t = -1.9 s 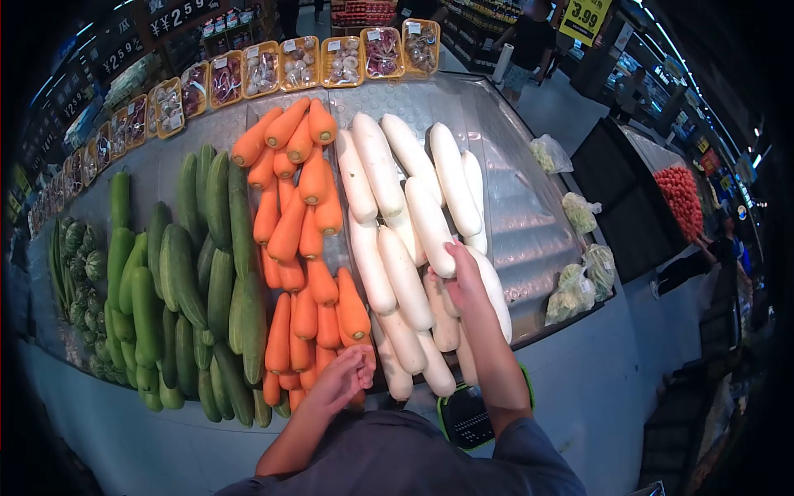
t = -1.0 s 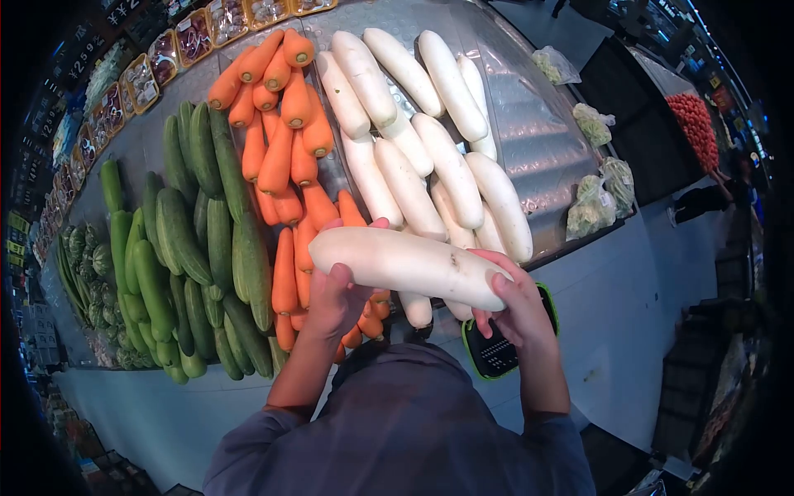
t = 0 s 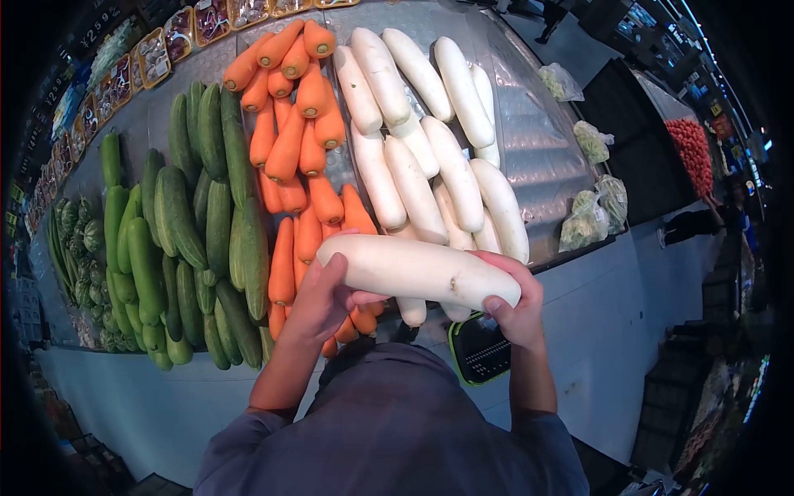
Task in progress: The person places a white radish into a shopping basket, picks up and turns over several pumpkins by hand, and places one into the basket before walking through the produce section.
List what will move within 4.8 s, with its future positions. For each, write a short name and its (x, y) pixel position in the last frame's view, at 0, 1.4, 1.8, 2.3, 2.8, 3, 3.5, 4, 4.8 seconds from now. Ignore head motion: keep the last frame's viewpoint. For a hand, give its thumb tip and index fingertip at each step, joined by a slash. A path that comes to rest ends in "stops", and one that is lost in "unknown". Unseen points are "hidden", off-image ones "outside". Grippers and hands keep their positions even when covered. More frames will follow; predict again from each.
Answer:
white radish: (418, 270) (410, 277) (400, 277) (405, 276) (407, 287) (419, 300) (501, 360) (513, 394) (485, 329)
left hand: (340, 254)/(359, 235) (327, 259)/(342, 232) (326, 290)/(319, 228) (336, 295)/(329, 235) (343, 310)/(339, 244) (358, 286)/(365, 245) (524, 365)/(528, 327) (557, 381)/(557, 370) (507, 325)/(509, 319)
right hand: (487, 295)/(484, 257) (470, 324)/(483, 279) (473, 319)/(482, 262) (468, 318)/(492, 263) (461, 331)/(484, 283) (472, 352)/(493, 314) (561, 396)/(539, 397) (539, 421)/(536, 403) (486, 328)/(489, 331)

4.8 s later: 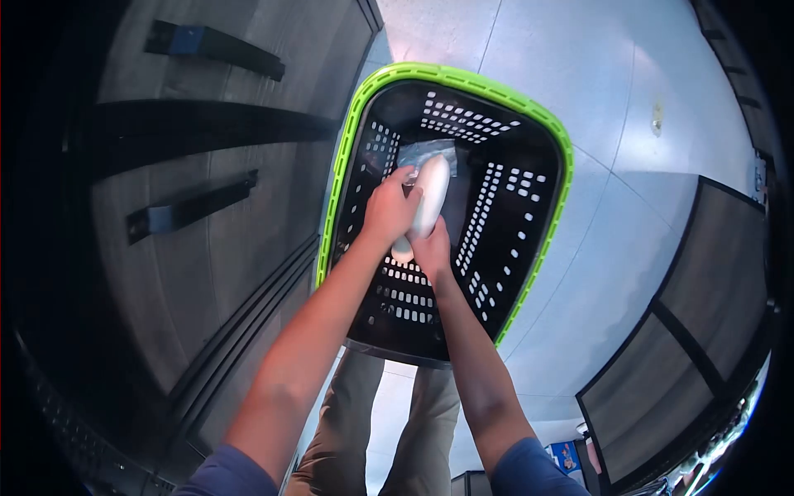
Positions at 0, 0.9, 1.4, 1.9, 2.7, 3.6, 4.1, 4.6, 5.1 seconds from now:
white radish: (427, 201) (397, 208) (407, 215) stops
black shopping basket with green handles: (444, 217) (433, 198) (430, 221) (414, 242) hidden outside outside outside outside
left hand: (424, 192)/(418, 170) (345, 249)/(325, 224) (342, 256)/(311, 224) (308, 376)/(303, 364) outside outside outside outside outside
right hand: (406, 228)/(426, 213) (384, 221)/(409, 213) (459, 285)/(459, 275) (524, 117)/(525, 100) outside outside outside outside outside

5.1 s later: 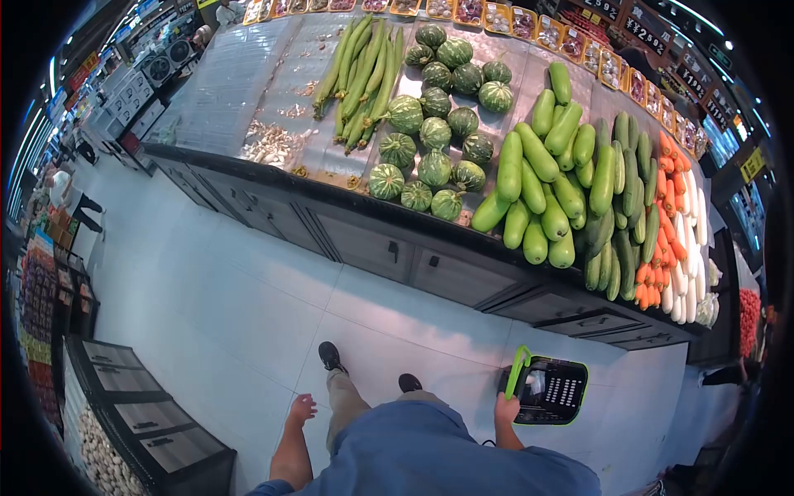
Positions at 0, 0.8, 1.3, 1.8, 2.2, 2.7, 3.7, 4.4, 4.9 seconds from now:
black shopping basket with green handles: (546, 389) (444, 351) (441, 338) (410, 334) (426, 351) (426, 358) (403, 331) stops
left hand: (311, 399)/(310, 395) (280, 266)/(284, 266) (310, 243)/(312, 245) (320, 242)/(320, 243) (355, 309)/(353, 293) (372, 323)/(367, 319) (388, 300)/(393, 301) (362, 131)/(376, 138) (342, 113)/(357, 112)
right hand: (503, 395)/(505, 400) (384, 368)/(388, 377) (343, 345)/(347, 356) (384, 358)/(388, 368) (442, 375)/(444, 383) (461, 375)/(465, 378) (384, 329)/(384, 326) (418, 30)/(432, 16) (408, 26)/(428, 6)

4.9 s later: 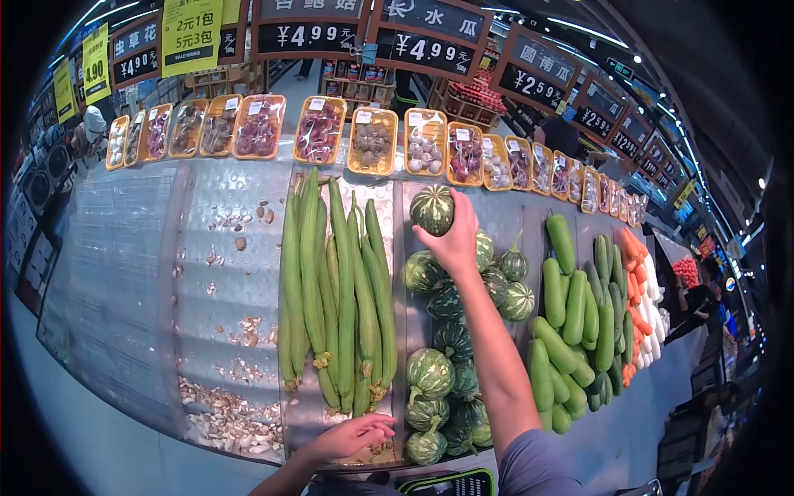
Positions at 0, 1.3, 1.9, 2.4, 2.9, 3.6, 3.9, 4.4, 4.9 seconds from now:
dark green striped pumpkin with short stem: (433, 210) (463, 467) (462, 472) (470, 475) (479, 480) (471, 466) (476, 473) (475, 470) (512, 370)
left hand: (380, 434)/(393, 418) outside/(472, 438) outside/(473, 447) outside/(480, 453) (469, 494)/(477, 463) outside/(470, 445) outside/(481, 452) outside/(483, 452) (458, 471)/(460, 435)
right hand: (419, 235)/(454, 194) outside/(512, 454) (495, 490)/(504, 452) outside/(510, 455) outside/(531, 471) (489, 494)/(507, 447) (518, 495)/(506, 448) (511, 491)/(495, 449) (519, 383)/(529, 362)

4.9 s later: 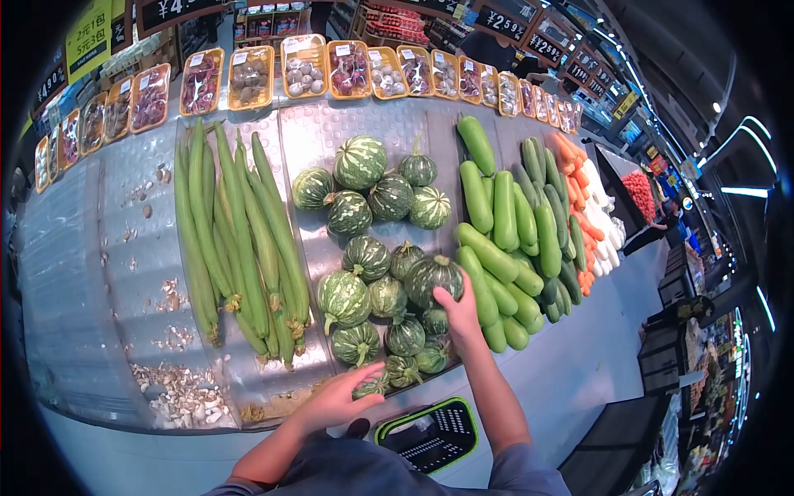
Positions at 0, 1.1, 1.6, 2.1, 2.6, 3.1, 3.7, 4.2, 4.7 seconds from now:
dark green striped pumpkin with short stem: (434, 281) (447, 251) stops
green striped pumpkin with long stem: (360, 162) (364, 158) (365, 158) (399, 156) (406, 302) (431, 381) (435, 414) (445, 417) (451, 431)
left hand: (383, 404)/(380, 360) (370, 183)/(345, 136) (360, 190)/(341, 141) (387, 167)/(366, 113) (404, 328)/(377, 257) (432, 422)/(408, 340) (423, 458)/(437, 395) (422, 455)/(459, 411) (438, 471)/(440, 388)
right hand: (436, 292)/(448, 269) (433, 253)/(473, 229) (364, 171)/(383, 138) (411, 182)/(442, 144) (420, 343)/(450, 279) (452, 409)/(469, 353) (473, 447)/(475, 386) (483, 452)/(470, 382) (482, 478)/(489, 391)

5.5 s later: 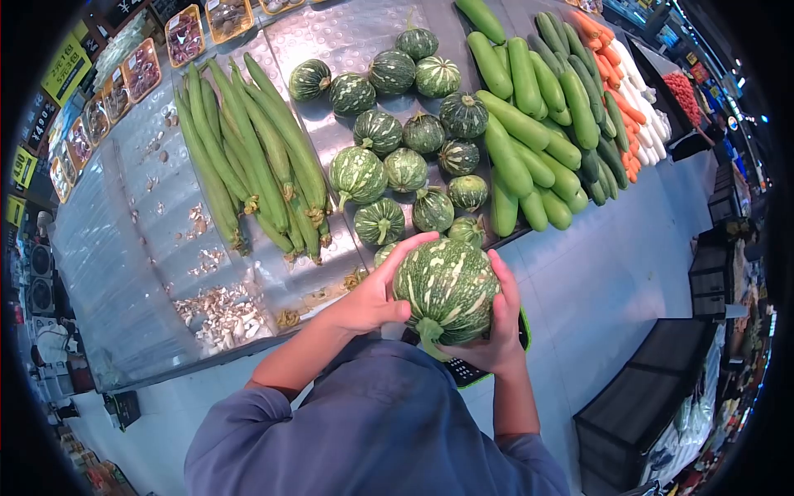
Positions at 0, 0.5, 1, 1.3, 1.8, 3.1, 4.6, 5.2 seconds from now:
black shopping basket with green handles: (478, 357) (478, 357) (478, 357) (478, 357) (478, 357) (478, 357) (537, 306) (495, 403)
green striped pumpkin with long stem: (445, 291) (453, 274) (573, 343) (543, 354) (465, 345) (450, 345) stops
left hand: (414, 315)/(433, 236) (430, 265)/(447, 231) (574, 359)/(579, 306) (549, 353)/(541, 337) (473, 340)/(467, 338) (456, 343)/(450, 345) (454, 326)/(454, 326) (308, 425)/(308, 422)
right hand: (433, 338)/(502, 291) (438, 331)/(502, 257) (572, 368)/(599, 343) (550, 363)/(563, 356) (473, 346)/(479, 347) (460, 337)/(458, 337) (531, 341)/(534, 340) (413, 422)/(417, 423)

